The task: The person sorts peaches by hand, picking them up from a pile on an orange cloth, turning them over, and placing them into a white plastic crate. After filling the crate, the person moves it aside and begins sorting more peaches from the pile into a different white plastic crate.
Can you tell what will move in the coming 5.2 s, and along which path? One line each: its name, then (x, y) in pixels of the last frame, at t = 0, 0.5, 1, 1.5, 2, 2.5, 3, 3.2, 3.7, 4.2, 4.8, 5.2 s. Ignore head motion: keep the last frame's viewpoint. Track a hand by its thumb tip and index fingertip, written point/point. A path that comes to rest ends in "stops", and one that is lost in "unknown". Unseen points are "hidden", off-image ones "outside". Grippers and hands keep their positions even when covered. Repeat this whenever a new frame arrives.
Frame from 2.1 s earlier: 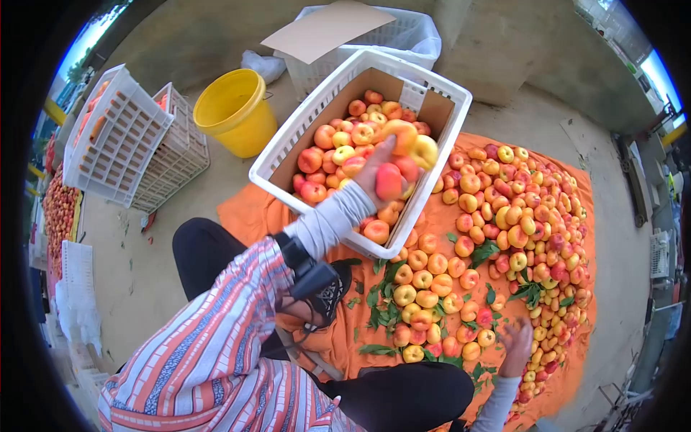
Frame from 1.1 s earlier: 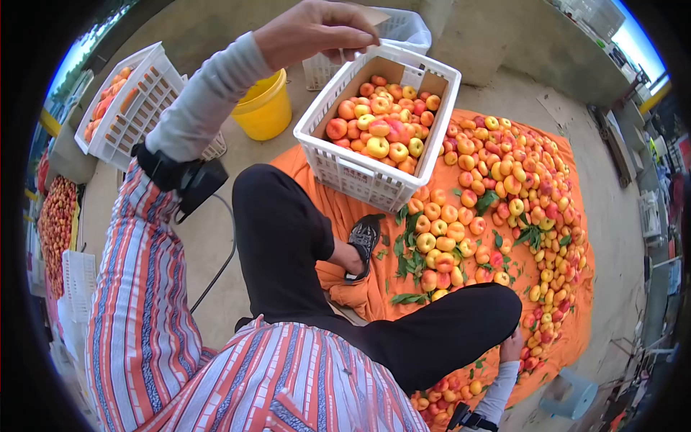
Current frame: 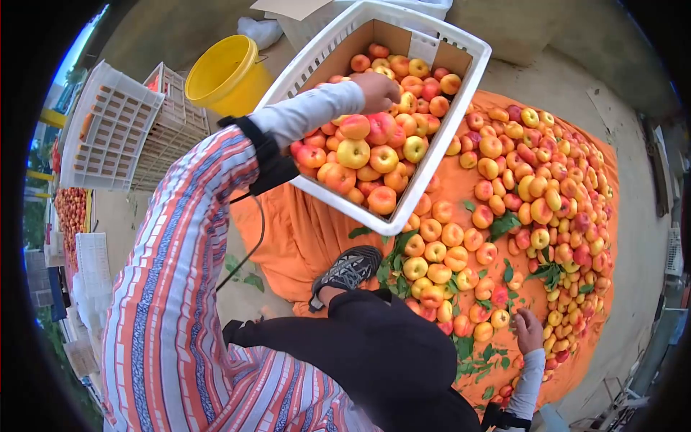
sprig of green leaves: (503, 225) (503, 225) (503, 225) (503, 225) (503, 225) (503, 225) (503, 225) (503, 225) (503, 225) (507, 238) (503, 265) (442, 324)
left hand: (388, 101)/(392, 100) (414, 128)/(418, 123) (402, 116)/(412, 112) (367, 124)/(371, 110) (293, 162)/(293, 153) (350, 117)/(349, 82) (388, 53)/(380, 32) (464, 124)/(460, 119) (409, 273)/(409, 272) (475, 252)/(475, 251) (502, 250)/(503, 239) (486, 221)/(493, 228)
right hand: (518, 316)/(517, 312) (496, 316)/(496, 314) (487, 318)/(488, 314) (482, 325)/(483, 321) (480, 328)/(482, 325) (479, 327)/(482, 326) (482, 322)/(487, 320) (494, 295)/(497, 296) (514, 236)/(512, 241) (516, 239)/(515, 242) (520, 254)/(512, 247) (460, 301)/(452, 301)

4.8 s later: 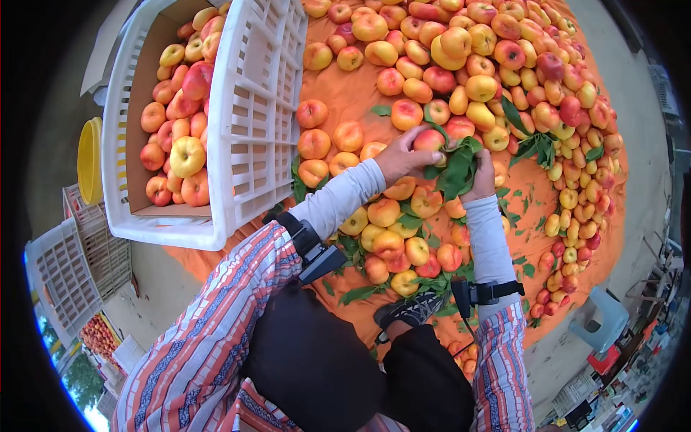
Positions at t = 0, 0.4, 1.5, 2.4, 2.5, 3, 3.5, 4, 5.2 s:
sprig of green leaves: (458, 170) (399, 290) hidden hidden hidden hidden hidden hidden hidden
red and greenish-yellow peach: (429, 141) (404, 143) (399, 154) (376, 138) (381, 138) (343, 140) (155, 37) (190, 26) (190, 26)
orange-red flat peach: hidden (435, 160) (446, 154) (381, 178) (385, 176) (360, 216) (172, 45) hidden hidden
pink-red peach: (460, 130) (460, 130) (460, 130) (456, 150) (447, 159) (411, 176) hidden hidden hidden
yellow-orange flat peach: (482, 89) (482, 89) (482, 89) (482, 89) (482, 89) (482, 89) (488, 101) hidden (413, 160)
left hand: (439, 155)/(440, 134) (389, 126)/(411, 128) (393, 149)/(402, 147) (364, 128)/(390, 140) (367, 129)/(395, 140) (327, 139)/(373, 132) (143, 33)/(172, 27) (402, 166)/(407, 162) (397, 129)/(410, 134)
right hand: (478, 144)/(458, 139) (408, 254)/(404, 252) (459, 153)/(450, 147) (442, 151)/(463, 135) (429, 159)/(448, 142) (460, 134)/(471, 118) (486, 97)/(483, 90) (461, 106)/(480, 102) (436, 127)/(446, 116)

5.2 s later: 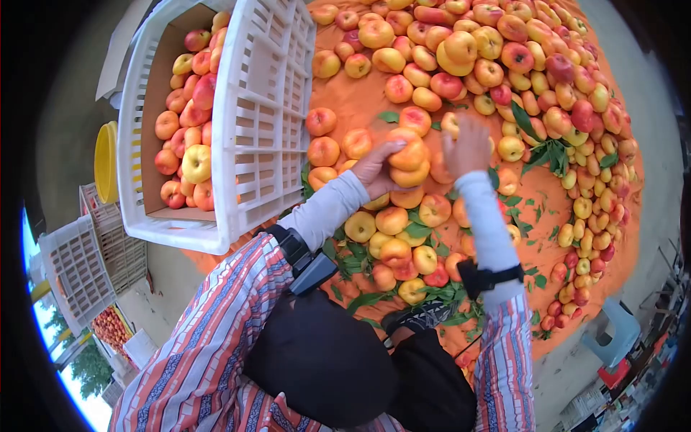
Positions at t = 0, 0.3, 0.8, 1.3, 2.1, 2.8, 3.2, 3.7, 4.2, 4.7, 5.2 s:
yellow-orange flat peach: (409, 172) (408, 167) (403, 158) (168, 65) hidden hidden hidden hidden hidden hidden hidden
orange flat peach: (405, 148) (403, 142) (383, 113) (148, 65) hidden hidden hidden hidden hidden hidden hidden
small pale orange peach: (451, 125) (452, 124) (420, 109) hidden hidden hidden hidden hidden hidden hidden hidden
red and orange peach: (500, 94) (500, 94) (503, 93) (497, 121) (492, 95) (504, 111) (413, 172) (156, 41) hidden hidden hidden
orange flat peach: hidden hidden (497, 77) (497, 77) (468, 62) (458, 94) (436, 119) (179, 27) hidden hidden hidden
red peach with dark center: (516, 57) (516, 57) (516, 57) (516, 57) (516, 57) (516, 57) (516, 57) (515, 57) (529, 86) (571, 293) (528, 379)
left hand: (400, 138)/(415, 142) (398, 128)/(414, 134) (364, 93)/(403, 93) (136, 63)/(159, 61) (455, 63)/(471, 47) (463, 87)/(471, 98) (405, 98)/(445, 113) (149, 23)/(177, 18) (167, 9)/(196, 1) unknown
right hand: (442, 135)/(453, 124) (444, 131)/(459, 113) (494, 101)/(512, 90) (512, 102)/(506, 106) (488, 98)/(507, 86) (513, 121)/(514, 104) (437, 172)/(464, 116) (513, 62)/(530, 66) (537, 93)/(532, 83) (575, 306)/(581, 272) (526, 386)/(542, 366)

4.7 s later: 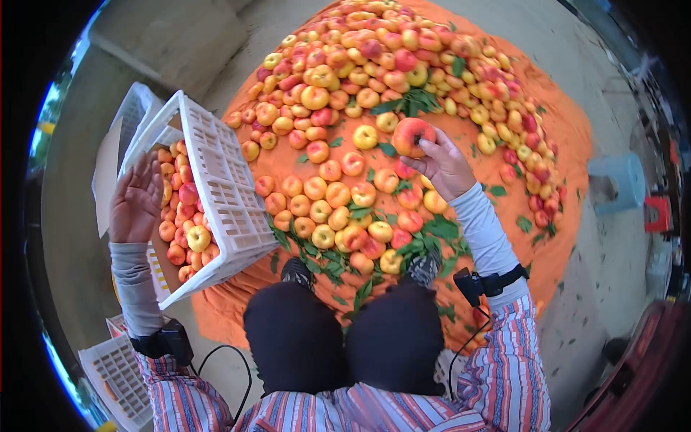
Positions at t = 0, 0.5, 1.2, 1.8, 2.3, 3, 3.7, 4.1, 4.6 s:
red peach with dark center: (413, 137) (511, 240) hidden hidden hidden hidden hidden hidden hidden
yellow-orange peach: (486, 144) (486, 144) (486, 144) (486, 144) (484, 137) (414, 164) (402, 172) (407, 188) (411, 203)
pale yellow flat peach: hidden hidden hidden hidden hidden (455, 112) (412, 152) (417, 168) (422, 183)
orange flat peach: hidden hidden hidden hidden hidden (459, 94) (458, 98) (469, 128) (463, 167)
left hand: (129, 170)/(147, 150) (91, 45)/outside (432, 176)/(445, 177) (410, 190)/(415, 195) (439, 162)/(443, 166) (415, 139)/(419, 142) (405, 142)/(413, 145) (409, 158)/(418, 160) (413, 173)/(422, 174)
right hand: (426, 140)/(417, 125) (516, 247)/(518, 225) (524, 326)/(520, 327) (502, 163)/(508, 163) (481, 134)/(489, 132) (450, 116)/(456, 116) (459, 97)/(463, 105) (478, 131)/(469, 130) (469, 170)/(466, 163)

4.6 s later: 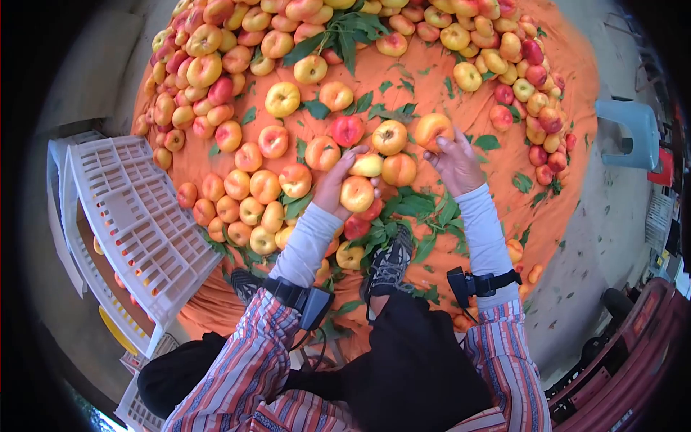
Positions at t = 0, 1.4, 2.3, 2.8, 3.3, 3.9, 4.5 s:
yellow-orange peach: (356, 193) (346, 199) (344, 153) (353, 137) (311, 210) (109, 296) hidden
pale yellow flat peach: (366, 165) (355, 165) (344, 117) (320, 114) (281, 183) (96, 305) hidden
pink and yellow peach: (391, 43) (391, 43) (381, 70) (387, 89) (331, 169) (98, 271) hidden
yellow flat peach: hidden hidden hidden (404, 113) (327, 210) hidden hidden
left hand: (349, 154)/(366, 148) (338, 158)/(355, 150) (325, 109)/(350, 108) (302, 115)/(342, 99) (267, 183)/(296, 168) (96, 309)/(95, 277) (206, 57)/(228, 48)
right hand: (444, 137)/(438, 121) (480, 214)/(489, 200) (370, 71)/(390, 44) (411, 84)/(388, 78) (324, 163)/(326, 150) (254, 111)/(273, 95) outside

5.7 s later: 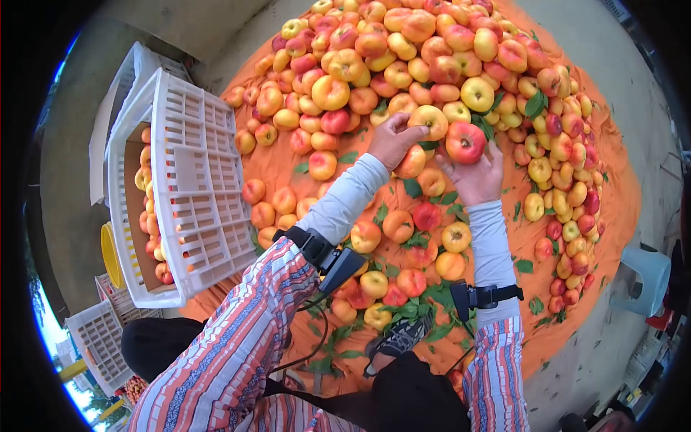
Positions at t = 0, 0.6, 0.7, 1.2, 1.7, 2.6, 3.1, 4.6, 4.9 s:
large red peach: (465, 143) (421, 244) (421, 251) (465, 362) (479, 334) (436, 294) (447, 344) hidden hidden
yellow peach with stem mark: (428, 122) (415, 207) (414, 213) (457, 336) hidden hidden hidden hidden hidden
orange-red flat peach: (410, 162) (384, 240) (383, 243) (388, 243) (387, 274) (404, 313) (393, 338) hidden hidden
golden yellow peach: (450, 266) (450, 266) (450, 266) (450, 266) (450, 266) (450, 266) (450, 266) (463, 245) (472, 286)
left hand: (426, 126)/(421, 120) (405, 212)/(409, 197) (402, 218)/(407, 203) (376, 220)/(394, 224) (396, 248)/(401, 258) (427, 292)/(431, 295) (415, 328)/(423, 311) (211, 225)/(236, 207) (294, 252)/(319, 239)
right hand: (492, 138)/(463, 129) (428, 208)/(408, 208) (428, 215)/(407, 215) (456, 339)/(460, 338) (491, 315)/(477, 326) (437, 308)/(450, 284) (449, 360)/(464, 336) (466, 251)/(461, 238) (494, 295)/(476, 278)

